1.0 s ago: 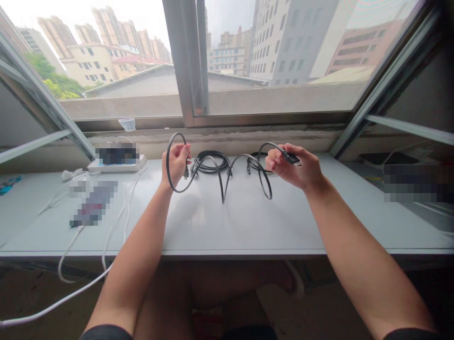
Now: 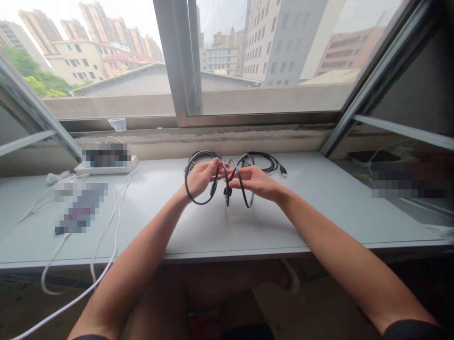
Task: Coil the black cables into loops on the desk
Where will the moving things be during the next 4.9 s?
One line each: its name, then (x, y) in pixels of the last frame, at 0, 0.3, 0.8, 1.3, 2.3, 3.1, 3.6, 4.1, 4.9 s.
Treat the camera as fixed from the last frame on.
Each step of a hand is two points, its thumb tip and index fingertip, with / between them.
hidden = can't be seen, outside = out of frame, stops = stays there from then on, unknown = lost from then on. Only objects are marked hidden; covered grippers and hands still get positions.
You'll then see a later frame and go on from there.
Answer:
black cable: (221, 179) (236, 191) (232, 163) (223, 170) (223, 187) (217, 189) (214, 190) (214, 189) (226, 183)
left hand: (220, 158)/(227, 168) (234, 173)/(240, 176) (203, 165)/(204, 169) (215, 170)/(210, 168) (217, 164)/(222, 165) (215, 166)/(220, 170) (217, 168)/(221, 165) (214, 168)/(219, 165) (217, 173)/(215, 172)
right hand: (231, 186)/(226, 183) (225, 186)/(224, 185) (249, 154)/(263, 162) (236, 167)/(238, 165) (233, 165)/(231, 164) (231, 171)/(233, 172) (228, 179)/(238, 186) (227, 175)/(232, 176) (235, 169)/(231, 167)

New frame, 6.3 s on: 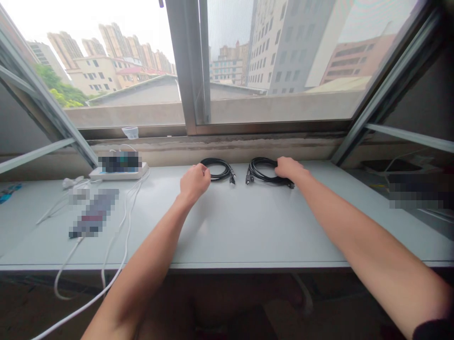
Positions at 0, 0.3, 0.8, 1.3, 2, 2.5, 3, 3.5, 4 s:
black cable: (215, 168) (216, 169) (215, 166) (224, 161) (234, 162) (230, 180) (228, 184) (224, 181) (221, 180)
left hand: (208, 170)/(207, 171) (207, 172)/(202, 171) (207, 165)/(203, 166) (221, 165)/(211, 165) (235, 169)/(223, 167) (217, 170)/(216, 160) (205, 195)/(199, 188) (199, 174)/(196, 176) (202, 170)/(202, 182)
right hand: (277, 171)/(278, 167) (269, 162)/(271, 156) (248, 167)/(244, 165) (238, 172)/(236, 169) (240, 163)/(238, 164) (236, 174)/(241, 169) (252, 180)/(255, 178) (279, 150)/(274, 166) (271, 154)/(261, 158)

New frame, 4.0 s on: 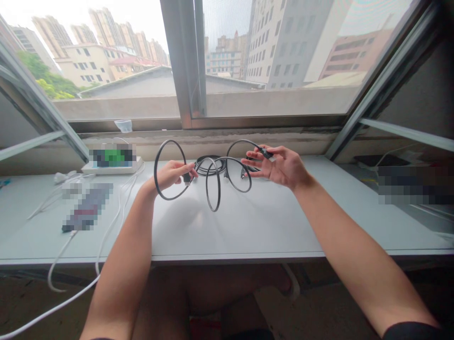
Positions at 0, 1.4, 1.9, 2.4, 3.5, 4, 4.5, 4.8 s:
black cable: (214, 174) (225, 163) (224, 178) (218, 172) (237, 171) (230, 182) (223, 191) (225, 189)
left hand: (196, 164)/(195, 177) (196, 167)/(200, 167) (227, 171)/(217, 155) (206, 160)/(205, 164) (220, 164)/(215, 174) (219, 167)/(221, 164) unknown
right hand: (264, 149)/(255, 152) (244, 154)/(249, 165) (233, 164)/(238, 173) (238, 160)/(242, 164) (245, 153)/(241, 149) (234, 162)/(231, 161) (228, 173)/(222, 170) (231, 172)/(224, 167)

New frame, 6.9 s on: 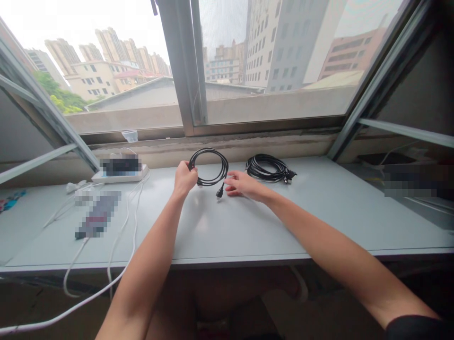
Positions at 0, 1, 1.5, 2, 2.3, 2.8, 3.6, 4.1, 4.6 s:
black cable: (209, 167) (226, 167) (224, 171) (219, 177) (218, 174) (215, 169) (218, 177) (223, 183) (213, 190)
left hand: (196, 170)/(195, 167) (221, 163)/(210, 160) (212, 169)/(213, 160) (203, 180)/(197, 178) (189, 190)/(185, 182) (191, 169)/(190, 174) (193, 165)/(193, 171) (217, 178)/(218, 183) (232, 190)/(236, 185)
right hand: (223, 181)/(226, 176) (232, 164)/(235, 168) (230, 169)/(237, 169) (234, 177)/(237, 178) (240, 161)/(242, 164) (249, 162)/(241, 160) (259, 150)/(245, 150) (226, 190)/(222, 185) (218, 195)/(218, 191)

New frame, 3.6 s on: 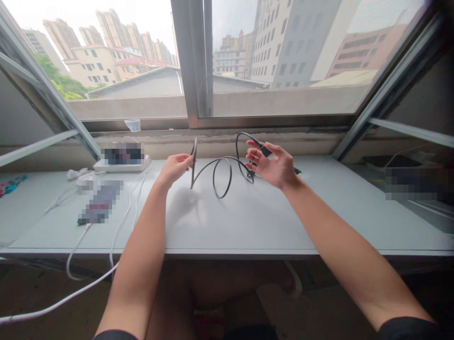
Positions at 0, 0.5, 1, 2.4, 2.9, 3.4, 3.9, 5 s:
black cable: (223, 170) (228, 176) (217, 182) (226, 171) (230, 185) (229, 176) (233, 174) (224, 178)
left hand: (197, 156)/(196, 163) (221, 171)/(221, 176) (237, 183)/(240, 179) (218, 165)/(216, 162) (225, 164)/(224, 172) (215, 150)/(219, 159) (215, 155)/(220, 168) unknown
right hand: (266, 144)/(251, 143) (230, 183)/(226, 178) (222, 187)/(222, 184) (240, 158)/(240, 148) (234, 160)/(239, 166) (240, 154)/(237, 163) (242, 154)/(238, 155) (234, 166)/(230, 161)

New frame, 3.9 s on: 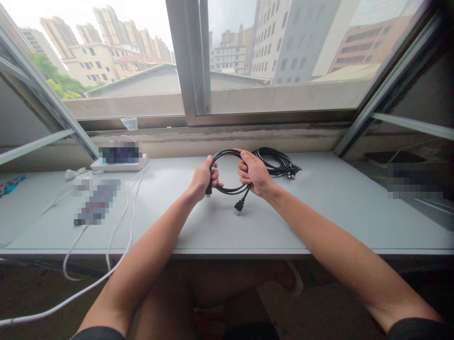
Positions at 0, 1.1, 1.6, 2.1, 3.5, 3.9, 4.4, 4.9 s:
black cable: (273, 160) (273, 160) (273, 160) (274, 157) (235, 155) (233, 156) (238, 156) (223, 157)
black cable: (230, 173) (221, 177) (218, 175) (219, 161) (212, 163) stops
right hand: (239, 152)/(235, 153) (232, 164)/(228, 160) (264, 149)/(258, 148) (286, 161)/(284, 158) (243, 150)/(241, 157) (239, 154)/(235, 159) (242, 151)/(241, 159) (251, 141)/(243, 152)

